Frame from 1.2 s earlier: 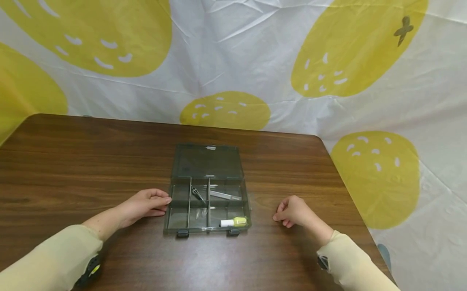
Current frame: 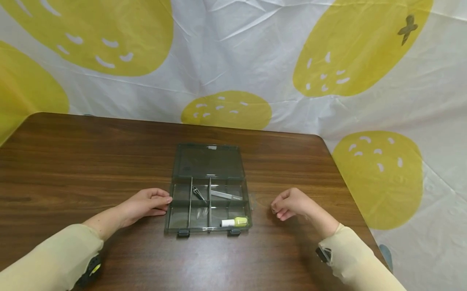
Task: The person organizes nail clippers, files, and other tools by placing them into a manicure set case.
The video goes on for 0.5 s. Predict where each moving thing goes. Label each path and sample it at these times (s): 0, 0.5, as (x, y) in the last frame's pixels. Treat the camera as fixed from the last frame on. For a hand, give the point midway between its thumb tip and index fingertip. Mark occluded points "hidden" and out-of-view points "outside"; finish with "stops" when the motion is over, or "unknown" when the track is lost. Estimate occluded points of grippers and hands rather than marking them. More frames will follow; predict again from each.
small clear manicure item: (272, 209) (262, 205)

